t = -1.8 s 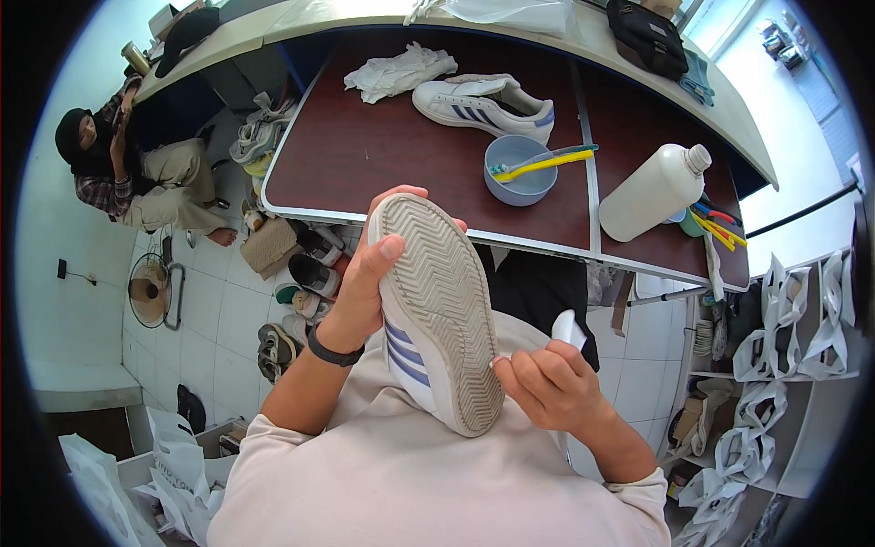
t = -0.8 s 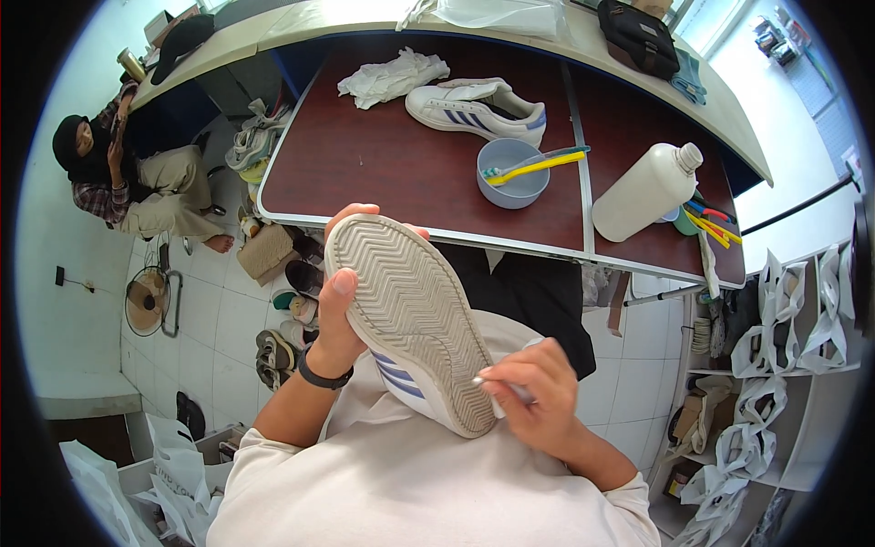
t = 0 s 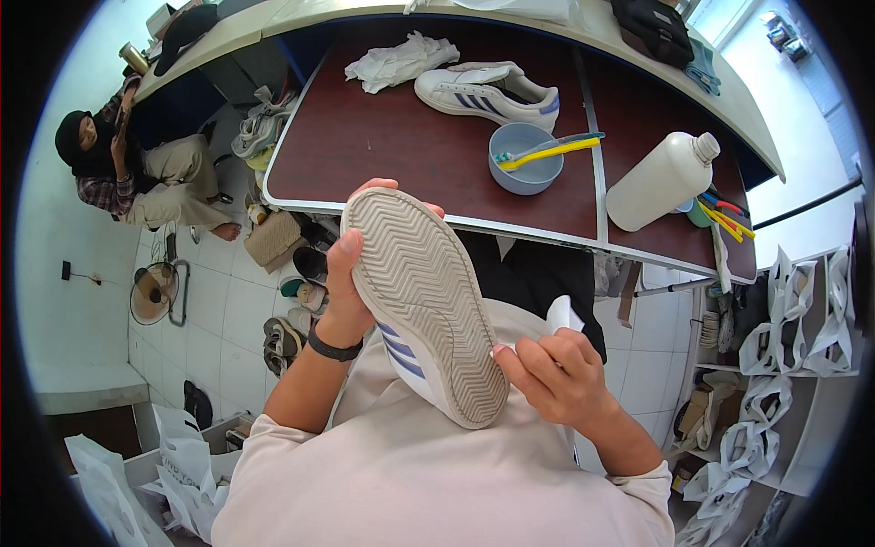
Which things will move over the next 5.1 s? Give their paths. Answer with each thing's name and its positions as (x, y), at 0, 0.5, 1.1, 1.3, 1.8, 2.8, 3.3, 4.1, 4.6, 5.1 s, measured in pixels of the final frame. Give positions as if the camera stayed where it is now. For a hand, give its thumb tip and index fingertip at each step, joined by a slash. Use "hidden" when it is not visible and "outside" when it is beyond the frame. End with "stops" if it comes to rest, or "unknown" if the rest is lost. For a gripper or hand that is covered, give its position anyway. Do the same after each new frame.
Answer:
white sneaker with blue stripes: (427, 306) (427, 319) (411, 319) (419, 315) (413, 309) (415, 314) (412, 317) (413, 310) (416, 318) (397, 324)
white wipe: (561, 320) (551, 333) (549, 350) (549, 368) (545, 341) (555, 331) (535, 341) (554, 327) (561, 325) (543, 339)
left hand: (350, 235)/(397, 184) (370, 240)/(403, 200) (332, 266)/(367, 199) (331, 253)/(376, 194) (324, 238)/(375, 186) (345, 236)/(383, 192) (336, 252)/(376, 199) (323, 233)/(376, 191) (343, 241)/(385, 201) (308, 280)/(348, 212)
right hand: (515, 360)/(505, 352) (501, 379)/(494, 375) (477, 386)/(479, 377) (514, 370)/(523, 358) (517, 366)/(517, 359) (498, 385)/(492, 379) (482, 390)/(478, 383) (515, 369)/(507, 364) (504, 378)/(499, 369) (501, 401)/(489, 384)

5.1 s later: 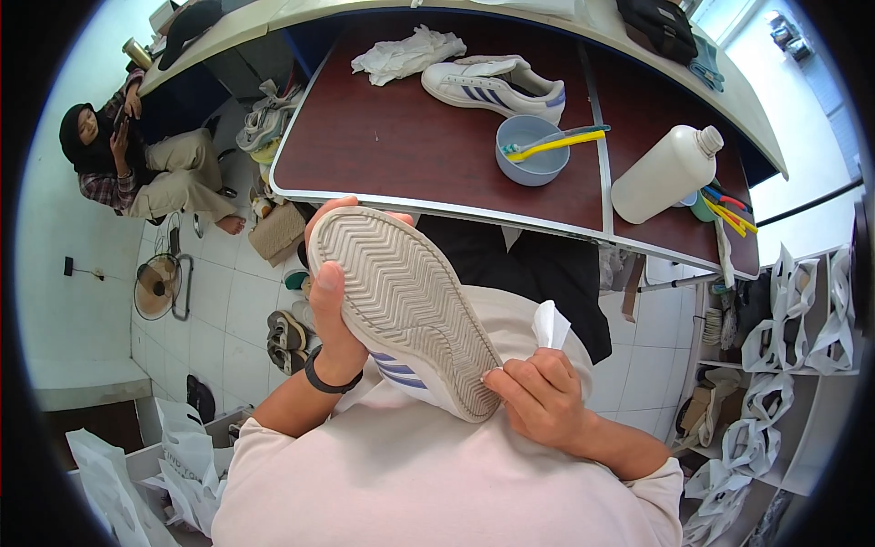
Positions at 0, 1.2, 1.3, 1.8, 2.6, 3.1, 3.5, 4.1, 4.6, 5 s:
white sneaker with blue stripes: (406, 312) (431, 300) (430, 300) (437, 292) (432, 298) (416, 294) (446, 291) (436, 292) stops
white wipe: (550, 330) (542, 349) (545, 348) (592, 336) (582, 344) (572, 361) (566, 338) (560, 369) (587, 339) (599, 334)
left hand: (317, 267)/(357, 201) (396, 353)/(430, 264) (394, 355)/(429, 263) (393, 327)/(430, 262) (411, 335)/(425, 268) (416, 359)/(401, 274) (430, 312)/(442, 263) (399, 319)/(439, 267) stops
right hand: (507, 392)/(496, 374) (517, 377)/(525, 366) (518, 378)/(525, 369) (523, 367)/(526, 364) (513, 389)/(507, 386) (504, 395)/(497, 381) (494, 394)/(483, 392) (527, 367)/(539, 357) (513, 381)/(519, 371) (518, 378)/(513, 376)

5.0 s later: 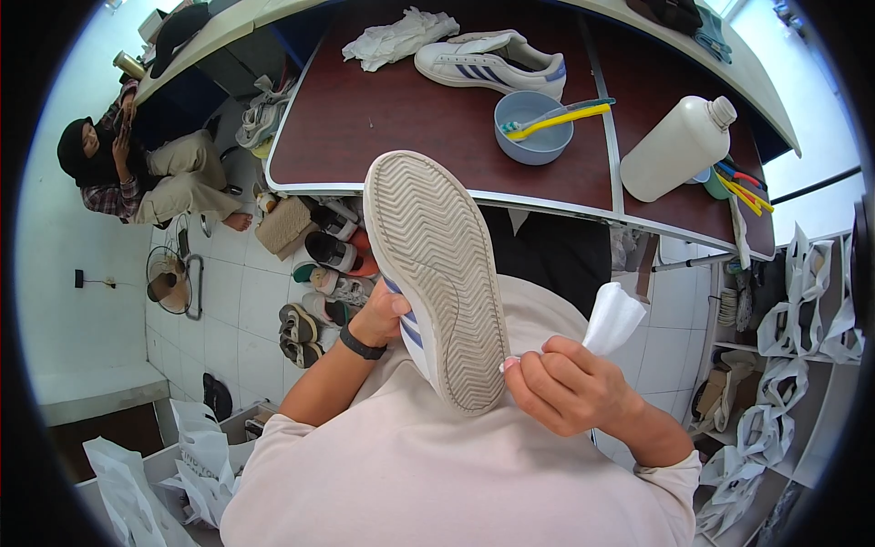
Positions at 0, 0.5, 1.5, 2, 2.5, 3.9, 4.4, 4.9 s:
white sneaker with blue stripes: (436, 282) (441, 285) (416, 287) (425, 284) (420, 285) (429, 283) (412, 288) (438, 288)
white wipe: (610, 321) (590, 328) (571, 342) (549, 323) (585, 318) (595, 309) (579, 348) (568, 337)
left hand: (401, 308)/(440, 254) (412, 316)/(436, 259) (413, 342)/(389, 272) (392, 310)/(423, 261) (380, 307)/(421, 260) (400, 306)/(419, 253) (395, 338)/(384, 271) (416, 310)/(429, 258)
right hand: (525, 368)/(520, 367) (523, 381)/(516, 377) (504, 388)/(497, 381) (509, 380)/(511, 373) (520, 373)/(521, 366) (525, 367)/(515, 358) (505, 389)/(501, 381) (498, 394)/(486, 393)

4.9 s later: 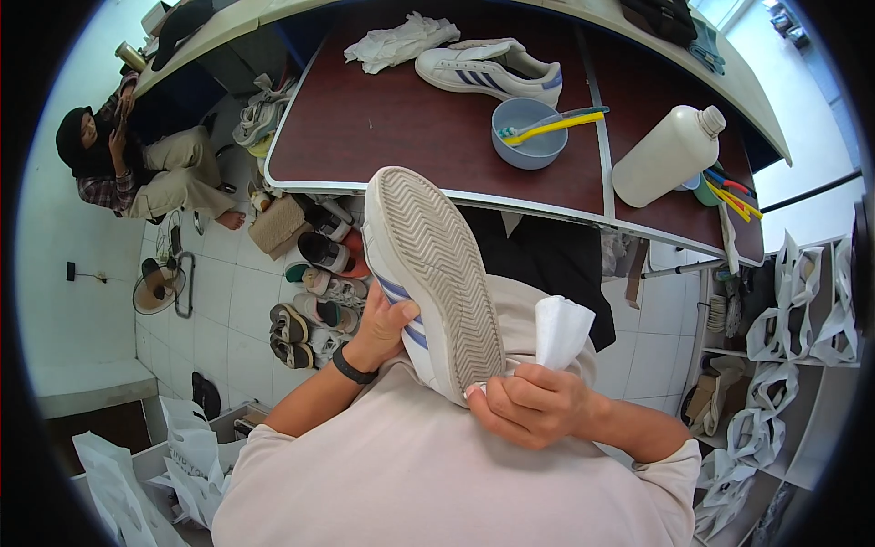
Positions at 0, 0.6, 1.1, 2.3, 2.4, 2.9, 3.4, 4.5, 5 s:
white sneaker with blue stripes: (433, 287) (420, 286) (422, 288) (408, 285) (407, 285) (410, 286) (399, 293) (410, 286) (404, 286)
white wipe: (561, 335) (580, 320) (579, 323) (549, 325) (549, 324) (556, 324) (561, 343) (562, 335) (570, 343)
left hand: (412, 307)/(424, 258) (382, 305)/(414, 262) (395, 312)/(412, 261) (379, 309)/(396, 258) (378, 310)/(396, 258) (380, 313)/(398, 258) (391, 322)/(388, 285) (381, 304)/(391, 260) (380, 315)/(378, 262)
right hand: (492, 391)/(481, 390) (522, 364)/(522, 353) (514, 374)/(505, 369) (518, 369)/(517, 360) (524, 367)/(518, 359) (518, 369)/(508, 360) (501, 393)/(497, 385) (509, 378)/(509, 369) (502, 390)/(500, 379)

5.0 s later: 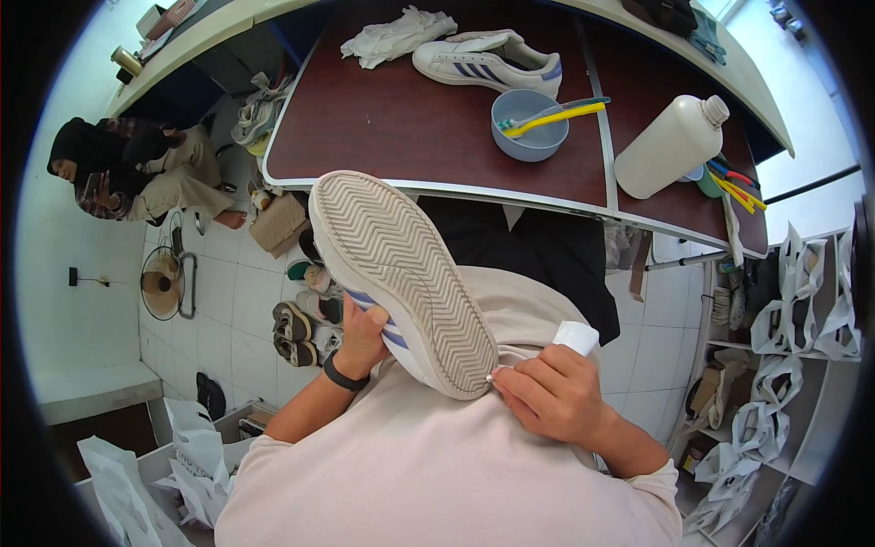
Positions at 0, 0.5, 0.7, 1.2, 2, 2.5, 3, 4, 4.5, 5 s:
white sneaker with blue stripes: (405, 283) (417, 286) (416, 285) (409, 283) (415, 284) (401, 276) (393, 271) (405, 276) (449, 340) (459, 352)
white wipe: (574, 339) (571, 341) (570, 337) (574, 339) (572, 336) (571, 335) (520, 348) (517, 342) (542, 292) (564, 299)
left hand: (381, 313)/(378, 258) (396, 311)/(391, 257) (391, 307)/(393, 255) (386, 307)/(383, 257) (392, 309)/(388, 253) (366, 305)/(382, 254) (342, 281)/(399, 252) (352, 281)/(412, 252) (426, 287)/(473, 300) (453, 308)/(494, 309)
right hand: (506, 387)/(503, 376) (494, 399)/(484, 394) (496, 396)/(487, 391) (502, 389)/(501, 385) (500, 399)/(489, 393) (508, 375)/(509, 366) (496, 347)/(501, 339) (501, 331)/(506, 325) (500, 356)/(501, 344) (485, 366)/(472, 361)

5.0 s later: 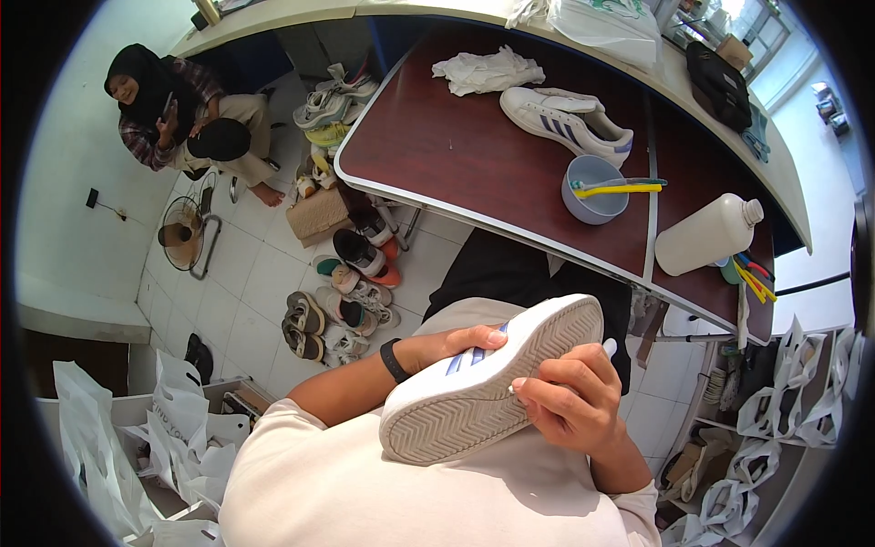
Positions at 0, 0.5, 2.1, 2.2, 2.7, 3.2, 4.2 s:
white sneaker with blue stripes: (489, 380) (491, 381) (482, 400) stops
white wipe: (607, 349) (607, 359) (603, 380) (607, 371) stops
left hand: (498, 339)/(527, 347) (506, 334)/(531, 347) (510, 358)/(526, 348) (511, 354)/(525, 347) stops
right hand: (523, 396)/(520, 388) (527, 394)/(522, 384) (525, 418)/(523, 413) (530, 408)/(526, 404) stops

